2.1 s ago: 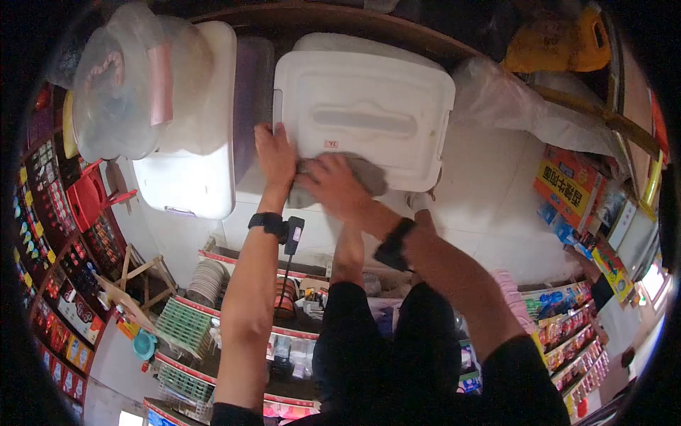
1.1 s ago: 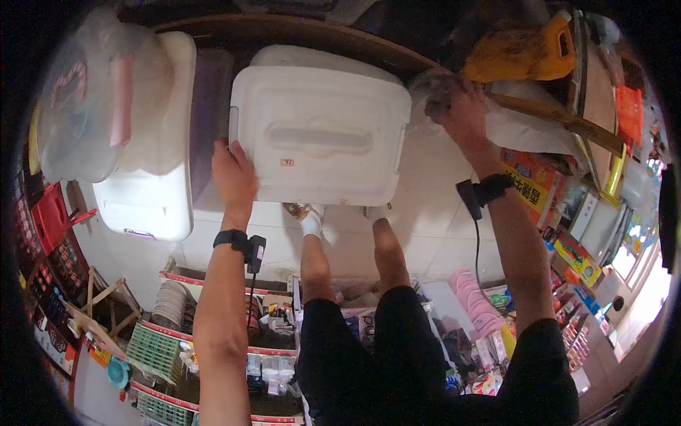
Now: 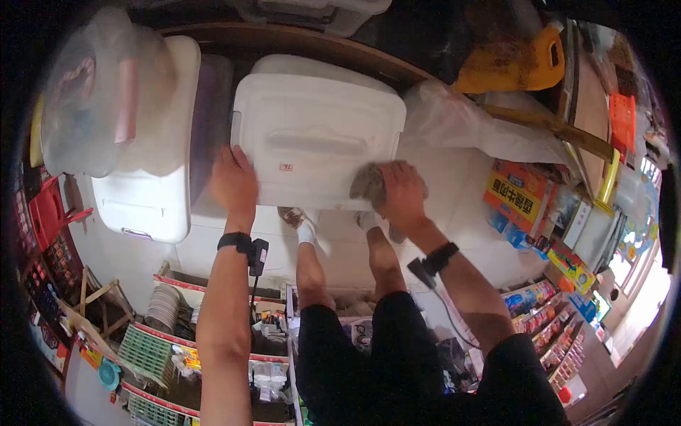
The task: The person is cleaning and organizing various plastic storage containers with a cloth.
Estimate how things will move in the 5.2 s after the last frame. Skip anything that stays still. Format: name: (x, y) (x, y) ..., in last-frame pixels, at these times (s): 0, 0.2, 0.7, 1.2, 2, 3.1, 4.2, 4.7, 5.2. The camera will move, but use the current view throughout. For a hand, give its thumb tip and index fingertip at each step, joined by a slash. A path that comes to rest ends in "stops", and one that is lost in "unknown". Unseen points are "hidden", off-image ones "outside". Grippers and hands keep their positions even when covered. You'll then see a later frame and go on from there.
gray cleaning cloth: (381, 185) (384, 120) (384, 138) (309, 122) (331, 141) (347, 139) (272, 88) (370, 97) (302, 94)
left hand: (237, 149)/(230, 152) (239, 148)/(233, 150) (234, 150)/(229, 154) (239, 146)/(235, 147) (230, 153)/(235, 159) (229, 152)/(236, 162) (231, 153)/(236, 164) (233, 152)/(232, 160) (236, 153)/(233, 166)
right hand: (384, 195)/(381, 170) (392, 136)/(395, 111) (376, 154)/(382, 122) (281, 149)/(264, 135) (310, 165)/(295, 155) (338, 150)/(324, 123) (240, 98)/(224, 79) (367, 104)/(375, 74) (284, 97)/(277, 73)

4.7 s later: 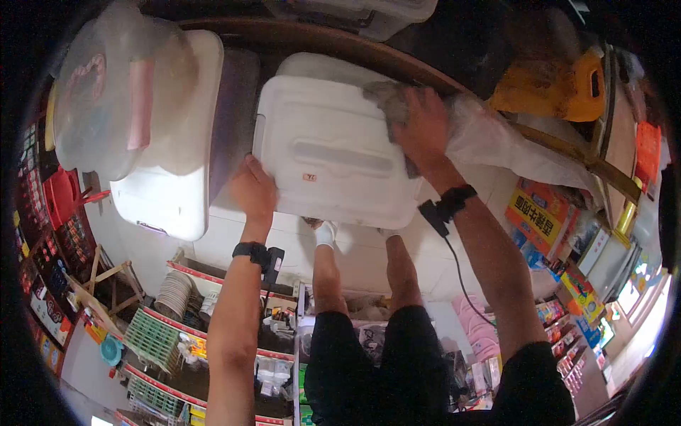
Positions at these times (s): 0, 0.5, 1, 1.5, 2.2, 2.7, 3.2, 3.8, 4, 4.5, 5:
gray cleaning cloth: (402, 111) (330, 103) (408, 145) (393, 230) (390, 156) (364, 213) (357, 135) (418, 202) (477, 50) outside outside
left hand: (254, 158)/(253, 165) (258, 159)/(254, 171) (255, 158)/(255, 168) (252, 158)/(256, 171) (252, 157)/(255, 168) (252, 155)/(258, 166) (253, 157)/(257, 163) (253, 158)/(253, 168) (253, 160)/(253, 169) (244, 166)/(246, 178) (237, 173)/(238, 175)
right hand: (399, 118)/(409, 87) (311, 104)/(304, 79) (414, 160)/(418, 128) (394, 248)/(391, 220) (381, 170)/(376, 137) (353, 226)/(354, 192) (346, 154)/(332, 120) (427, 193)/(431, 167) (486, 44)/(502, 33) outside outside

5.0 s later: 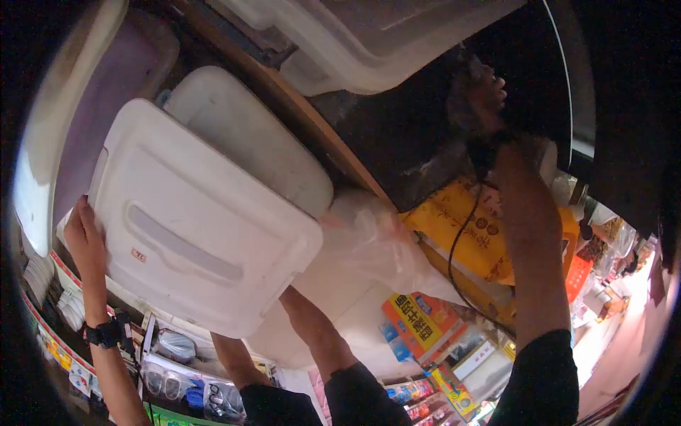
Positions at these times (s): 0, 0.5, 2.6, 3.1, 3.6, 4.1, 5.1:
gray cleaning cloth: (466, 91) (455, 114) (408, 121) (345, 147) (454, 93) (430, 70) (355, 125)
left hand: (82, 204)/(88, 202) (82, 202)/(91, 201) (86, 205)/(88, 196) (87, 202)/(94, 194) (89, 214)/(85, 199) (81, 220)/(77, 206) (87, 200)/(91, 189)
right hand: (467, 77)/(487, 69) (448, 115)/(449, 89) (409, 91)/(429, 72) (342, 160)/(348, 122) (489, 80)/(488, 90) (453, 33)/(472, 41) (343, 106)/(367, 82)

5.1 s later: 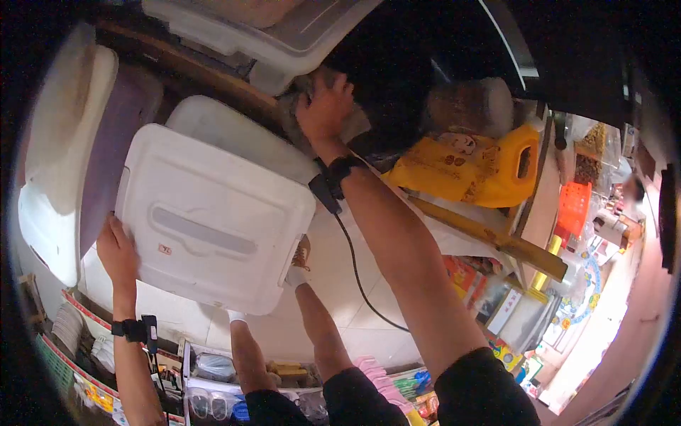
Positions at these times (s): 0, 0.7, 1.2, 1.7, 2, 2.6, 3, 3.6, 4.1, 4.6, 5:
gray cleaning cloth: (317, 109) (388, 69) (416, 65) (387, 99) (387, 118) (348, 123) (293, 121) (295, 136) (332, 137) (410, 270) (380, 287)
blue storage box with white lid: (210, 222) (206, 237) (209, 239) (211, 223) (214, 218) stops
left hand: (112, 218)/(112, 212) (108, 232)/(104, 226) (107, 234)/(106, 229) (114, 221)/(115, 218) (114, 218)/(115, 212) (113, 218)/(118, 217) (112, 219)/(119, 221) (114, 218)/(117, 216) (115, 218)/(118, 217) (119, 219)/(122, 223) (113, 217)/(116, 213)
right hand: (304, 97)/(317, 73) (380, 53)/(382, 34) (408, 51)/(414, 38) (383, 101)/(395, 78) (377, 101)/(403, 85) (334, 103)/(370, 100) (284, 117)/(312, 87) (315, 142)/(291, 127) (355, 155)/(330, 128) (437, 262)/(413, 249) (411, 281)/(409, 275)

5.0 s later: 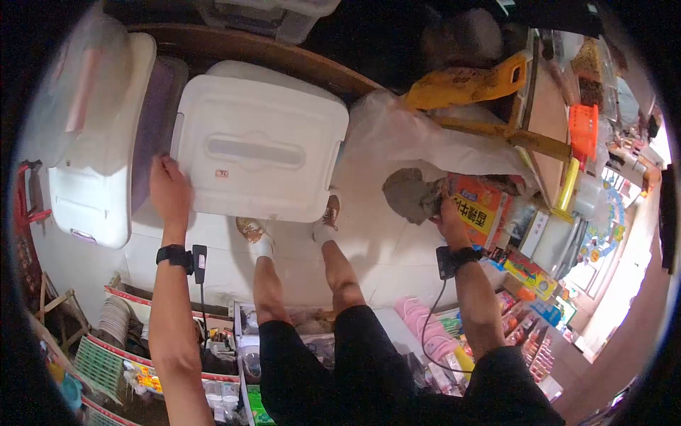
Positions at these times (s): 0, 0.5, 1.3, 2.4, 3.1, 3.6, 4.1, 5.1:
gray cleaning cloth: (413, 195) (408, 204) (399, 216) (247, 182) (355, 204) (376, 165) (74, 210) (88, 195)
blue storage box with white lid: (257, 150) (254, 151) (254, 151) (254, 151) (258, 150) (256, 149) (238, 140) (265, 144)
left hand: (167, 158)/(167, 158) (381, 232)/(379, 198) (401, 227)/(401, 199) (162, 194)/(165, 180) (185, 149)/(175, 146) (182, 149)/(175, 158) (182, 151)/(172, 145) (184, 126)/(187, 137)
right hand: (439, 183)/(438, 182) (450, 220)/(444, 206) (408, 217)/(412, 193) (253, 219)/(234, 211) (345, 201)/(352, 185) (373, 179)/(378, 151) (77, 238)/(60, 245) (347, 140)/(330, 142)

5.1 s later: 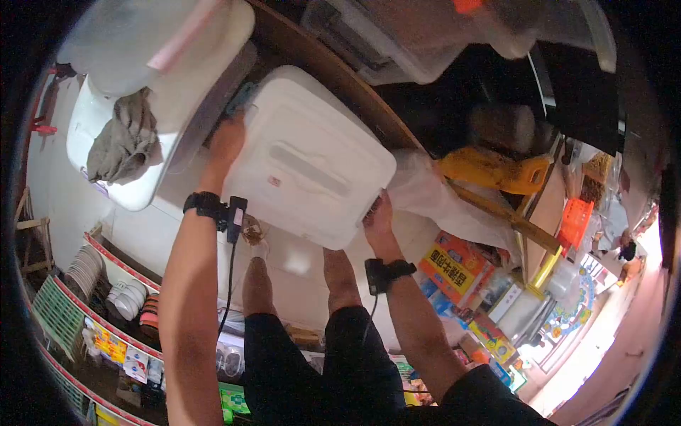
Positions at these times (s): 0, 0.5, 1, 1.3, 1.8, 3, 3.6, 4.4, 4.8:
blue storage box with white lid: (311, 165) (306, 220) (362, 252) (418, 216) (463, 153) (482, 106) (488, 108) stops
clear container with pink handle: (138, 43) (138, 43) (138, 43) (138, 43) (138, 43) (138, 43) (138, 43) (118, 11) (124, 27)
left hand: (242, 116)/(236, 127) (215, 226)/(229, 220) (276, 313)/(282, 300) (341, 279)/(352, 272) (414, 204)/(409, 199) (458, 144)/(452, 141) (455, 152)/(452, 152) (88, 112)/(104, 106) (85, 63)/(106, 77)
right hand: (386, 188)/(368, 184) (371, 195)/(374, 197) (449, 208)/(447, 197) (505, 158)/(501, 155) (520, 96)/(512, 97) (517, 55)/(521, 51) (530, 70)/(526, 64) outside (203, 21)/(219, 10)

